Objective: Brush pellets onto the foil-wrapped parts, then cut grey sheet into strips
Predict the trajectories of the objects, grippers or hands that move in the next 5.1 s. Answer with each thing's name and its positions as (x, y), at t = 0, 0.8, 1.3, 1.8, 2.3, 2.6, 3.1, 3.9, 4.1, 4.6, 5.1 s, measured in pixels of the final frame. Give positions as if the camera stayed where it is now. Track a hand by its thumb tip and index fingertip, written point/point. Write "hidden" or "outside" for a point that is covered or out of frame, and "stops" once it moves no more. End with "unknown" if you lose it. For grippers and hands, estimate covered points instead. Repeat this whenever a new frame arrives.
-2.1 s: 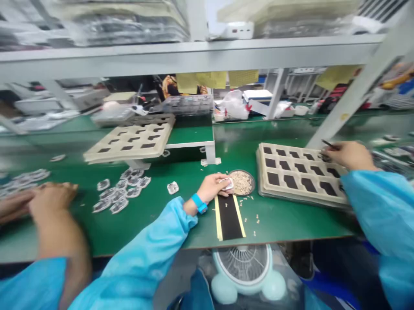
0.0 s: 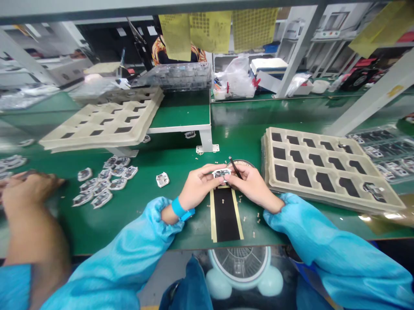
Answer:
black tweezers: (235, 168) (237, 169) (239, 170) (235, 176) (230, 177) (235, 172) (236, 177) (240, 172) (240, 178) (234, 175) (237, 176)
white plastic shell: (221, 173) (221, 173) (220, 177) (218, 178) (212, 177) (189, 151) (217, 174) (188, 141) stops
white plastic shell: (190, 134) (190, 134) (190, 134) (190, 134) (190, 134) (190, 134) (190, 134) (177, 142) (196, 159) (204, 187) (204, 187)
small circuit board: (221, 173) (221, 173) (221, 177) (218, 178) (212, 177) (189, 151) (217, 174) (188, 140) stops
left hand: (226, 179)/(226, 167) (225, 176)/(224, 172) (219, 177)/(223, 174) (219, 179)/(224, 176) (216, 176)/(219, 176) (192, 152)/(194, 156) (218, 178)/(221, 177) (187, 147)/(183, 140) (203, 161)/(200, 154) (214, 186)/(210, 183) (213, 185)/(211, 180)
right hand: (224, 177)/(226, 175) (222, 176)/(227, 177) (228, 174)/(228, 173) (227, 180)/(225, 176) (226, 180)/(226, 178) (232, 174)/(231, 173) (226, 180)/(228, 176) (233, 176)/(231, 180) (230, 185)/(228, 183) (225, 180)/(226, 178) (226, 180)/(227, 177)

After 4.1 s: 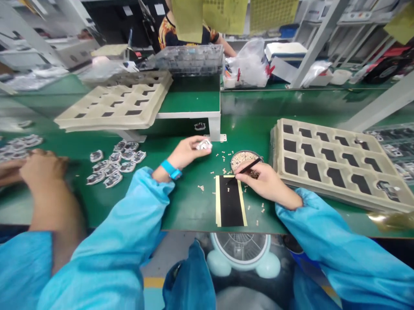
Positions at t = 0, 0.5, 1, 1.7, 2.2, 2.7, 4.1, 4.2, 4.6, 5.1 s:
black tweezers: (247, 167) (241, 164) (244, 165) (240, 171) (251, 169) (248, 166) (374, 129) (386, 122) (270, 146) (255, 151)
white plastic shell: (204, 146) (213, 174) (213, 173) (215, 173) (218, 168) (216, 167) (232, 168) (233, 167) (236, 184) (225, 168)
small circuit board: (362, 144) (362, 144) (362, 144) (362, 144) (362, 144) (362, 144) (369, 141) (381, 134) (253, 155) (235, 158)
left hand: (210, 149)/(207, 142) (220, 174)/(216, 171) (219, 173)/(217, 168) (219, 175)/(218, 169) (222, 170)/(220, 162) (222, 171)/(220, 162) (235, 165)/(230, 159) (236, 166)/(231, 160) (240, 170)/(240, 171) (226, 156)/(231, 163)
right hand: (236, 173)/(235, 171) (231, 169)/(233, 167) (233, 169)/(234, 166) (229, 174)/(227, 169) (236, 173)/(236, 167) (237, 171)/(237, 170) (361, 142)/(369, 137) (365, 136)/(371, 132) (255, 153)/(256, 149) (239, 159)/(239, 161)

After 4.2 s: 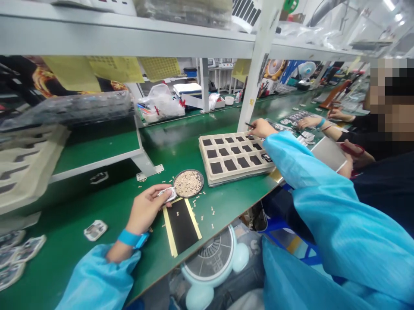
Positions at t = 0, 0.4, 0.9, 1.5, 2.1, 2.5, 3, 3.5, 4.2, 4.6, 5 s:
black tweezers: (250, 125) (187, 165) (183, 171) (182, 180) (183, 179) (180, 178) (178, 179) (176, 180) (179, 182) (186, 181) (183, 182)
white plastic shell: (168, 194) (173, 207) (164, 201) (165, 190) (166, 189) (167, 190) (168, 190) (167, 191) (168, 193) (164, 193) (162, 192)
small circuit board: (251, 132) (179, 176) (170, 185) (168, 187) (167, 190) (168, 190) (169, 190) (168, 191) (169, 193) (167, 192) (164, 191)
left hand: (174, 191)/(172, 187) (175, 193)/(179, 193) (160, 188)/(170, 191) (160, 192)/(164, 183) (170, 194)/(165, 181) (171, 195)/(167, 182) (172, 197)/(167, 183) (170, 195)/(167, 183) (166, 192)/(170, 184) (167, 191)/(166, 187) (164, 190)/(162, 188)
right hand: (247, 135)/(248, 132) (178, 174)/(180, 170) (172, 184)/(175, 185) (171, 189)/(174, 194) (171, 187)/(175, 192) (171, 191)/(175, 182) (170, 190)/(172, 183) (169, 189)/(171, 183) (170, 193)/(172, 190) (180, 178)/(177, 188) (180, 184)/(178, 183)

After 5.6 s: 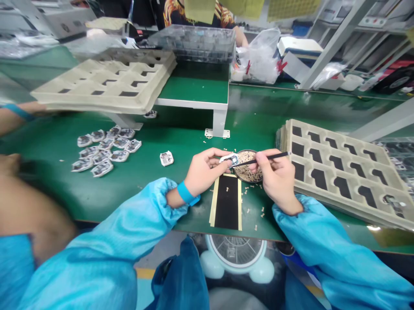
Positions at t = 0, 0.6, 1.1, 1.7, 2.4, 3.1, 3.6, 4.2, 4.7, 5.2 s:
black tweezers: (260, 159) (263, 159) (252, 167) (251, 162) (260, 161) (247, 172) (244, 174) (248, 156) (257, 171) (253, 166)
white plastic shell: (229, 161) (244, 160) (256, 164) (255, 165) (246, 167) (241, 168) (231, 173) (202, 140) (182, 121) (182, 121)
white plastic shell: (166, 158) (166, 158) (166, 158) (166, 158) (166, 158) (166, 158) (166, 158) (167, 158) (168, 158) (220, 159)
small circuit board: (230, 161) (245, 160) (256, 162) (254, 163) (247, 167) (241, 168) (231, 173) (202, 140) (182, 121) (182, 121)
left hand: (234, 162)/(231, 156) (234, 162)/(231, 155) (238, 167)/(235, 161) (240, 166)/(233, 169) (231, 167)/(227, 170) (229, 170)/(225, 173) (229, 171)/(223, 175) (204, 139)/(199, 144) (177, 155)/(167, 141) (225, 173)/(221, 153)
right hand: (256, 154)/(257, 157) (260, 151)/(260, 157) (237, 168)/(239, 161) (236, 166)/(243, 164) (248, 159)/(247, 160) (240, 173)/(234, 169) (238, 174)/(233, 170) (247, 159)/(244, 156) (257, 164)/(251, 170) (241, 171)/(242, 167)

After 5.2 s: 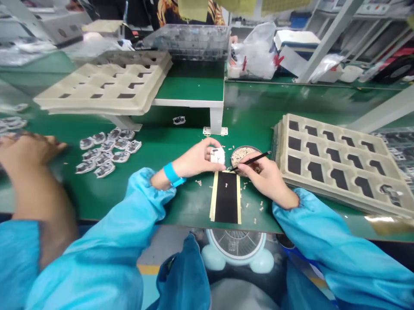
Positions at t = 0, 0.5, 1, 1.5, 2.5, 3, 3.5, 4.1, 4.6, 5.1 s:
black tweezers: (250, 161) (241, 160) (245, 160) (245, 165) (250, 166) (257, 159) (255, 166) (301, 176) (412, 191) (308, 179)
white plastic shell: (217, 156) (213, 169) (214, 170) (214, 170) (222, 169) (221, 165) (219, 162) (223, 158) (247, 178) (238, 175)
small circuit board: (391, 194) (391, 194) (391, 194) (391, 194) (391, 194) (391, 194) (391, 194) (391, 194) (396, 195) (279, 183)
left hand: (223, 169)/(219, 150) (220, 170)/(217, 166) (219, 170)/(217, 165) (219, 169)/(217, 165) (224, 172)/(228, 162) (221, 165)/(225, 155) (221, 158)/(222, 151) (224, 164)/(221, 149) (248, 173)/(239, 168) (243, 169)/(239, 166)
right hand: (239, 166)/(240, 162) (230, 164)/(234, 162) (233, 163)/(235, 162) (230, 167)/(231, 165) (234, 169)/(237, 164) (241, 161)/(246, 159) (239, 168)/(242, 164) (294, 172)/(277, 180) (393, 193)/(391, 189) (287, 182)/(285, 173)

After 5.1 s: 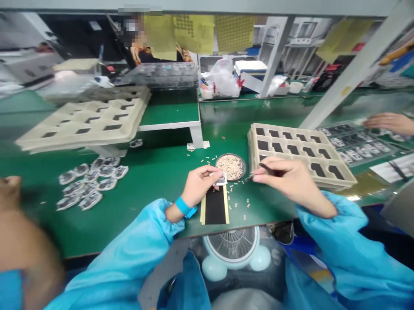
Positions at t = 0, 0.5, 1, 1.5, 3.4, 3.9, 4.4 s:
black tweezers: (268, 170) (225, 162) (227, 159) (227, 160) hidden hidden (228, 173)
white plastic shell: (219, 178) (210, 169) (212, 169) (212, 168) hidden (219, 179) (213, 174)
small circuit board: (249, 177) (211, 168) (213, 169) (212, 168) hidden (218, 180) (213, 173)
left hand: (224, 173)/(221, 172) (205, 162)/(211, 159) (217, 175)/(214, 160) (216, 175)/(213, 159) unknown
right hand: (255, 175)/(254, 170) (215, 169)/(217, 172) (218, 167)/(220, 172) (218, 166)/(221, 172) unknown

